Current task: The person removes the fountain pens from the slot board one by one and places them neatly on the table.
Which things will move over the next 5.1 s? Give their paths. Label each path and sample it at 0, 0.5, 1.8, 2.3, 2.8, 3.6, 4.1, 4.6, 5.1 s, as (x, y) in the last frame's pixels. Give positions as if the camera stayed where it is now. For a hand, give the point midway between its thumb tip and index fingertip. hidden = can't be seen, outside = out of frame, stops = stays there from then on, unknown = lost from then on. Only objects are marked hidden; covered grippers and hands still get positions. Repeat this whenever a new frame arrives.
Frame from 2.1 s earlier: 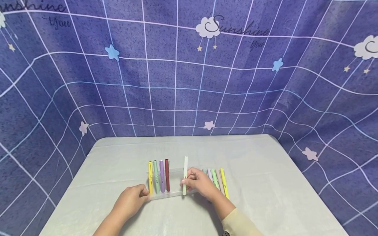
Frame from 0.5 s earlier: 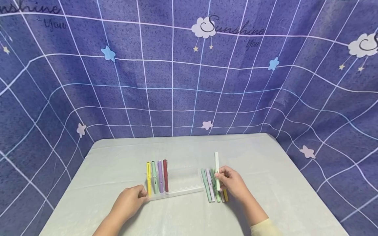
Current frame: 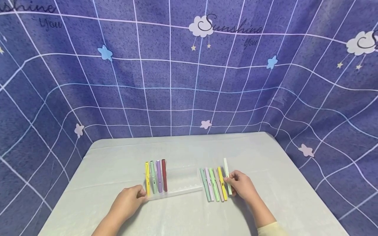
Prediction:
right hand: (223, 180) (223, 184) (223, 184) (223, 184) (219, 174) (170, 177) (160, 179) stops

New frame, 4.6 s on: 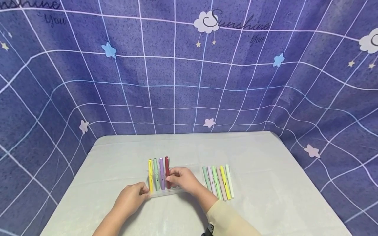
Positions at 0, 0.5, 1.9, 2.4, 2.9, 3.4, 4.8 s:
dark red fountain pen: (167, 172) (168, 172) (180, 174) (185, 173) (189, 173) (194, 172) (216, 172)
right hand: (163, 178) (163, 177) (175, 178) (179, 177) (183, 176) (189, 174) (211, 174)

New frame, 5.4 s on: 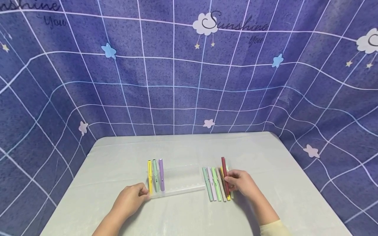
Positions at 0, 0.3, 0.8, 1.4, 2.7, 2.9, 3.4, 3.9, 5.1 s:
dark red fountain pen: (226, 176) (233, 180) (234, 183) stops
purple fountain pen: (162, 175) (162, 175) (162, 175) (162, 175) (162, 175) (162, 175) (162, 175) (161, 175) (170, 175)
right hand: (221, 177) (228, 181) (231, 185) (231, 184) (179, 176) (170, 176) (159, 178) (157, 180) (166, 179)

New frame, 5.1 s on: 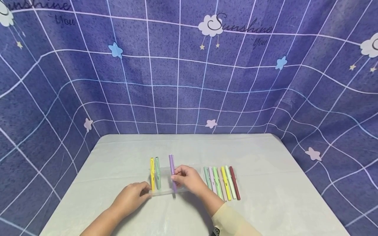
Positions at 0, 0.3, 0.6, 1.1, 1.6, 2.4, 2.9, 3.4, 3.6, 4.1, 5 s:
purple fountain pen: (172, 173) (178, 174) (183, 174) (192, 173) (199, 172) (219, 172) (232, 176) (240, 180) (239, 182) (239, 182) hidden
right hand: (168, 177) (174, 177) (179, 177) (187, 175) (195, 174) (214, 174) (227, 177) (236, 183) (235, 184) (236, 184) (219, 167)

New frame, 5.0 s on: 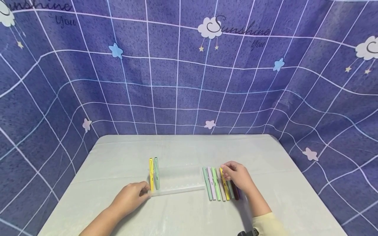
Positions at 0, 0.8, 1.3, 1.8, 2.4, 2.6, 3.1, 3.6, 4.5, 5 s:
sage green fountain pen: (157, 174) (157, 174) (157, 174) (157, 174) (157, 173) (157, 173) (157, 173) (158, 171) (178, 170) (190, 170)
right hand: (218, 167) (182, 172) (164, 175) (154, 177) (151, 179) (152, 180) (153, 180) (153, 177) (173, 172) (186, 173)

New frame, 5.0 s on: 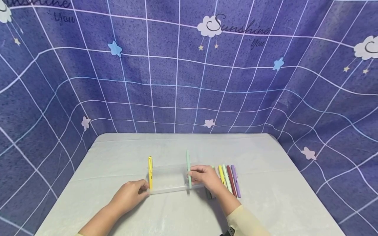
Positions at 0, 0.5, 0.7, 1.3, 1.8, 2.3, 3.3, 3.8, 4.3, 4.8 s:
sage green fountain pen: (189, 169) (203, 169) (210, 169) (230, 172) (240, 177) stops
right hand: (185, 171) (199, 172) (206, 171) (226, 174) (236, 179) (237, 183) (236, 175) (209, 170) (186, 171) (165, 175)

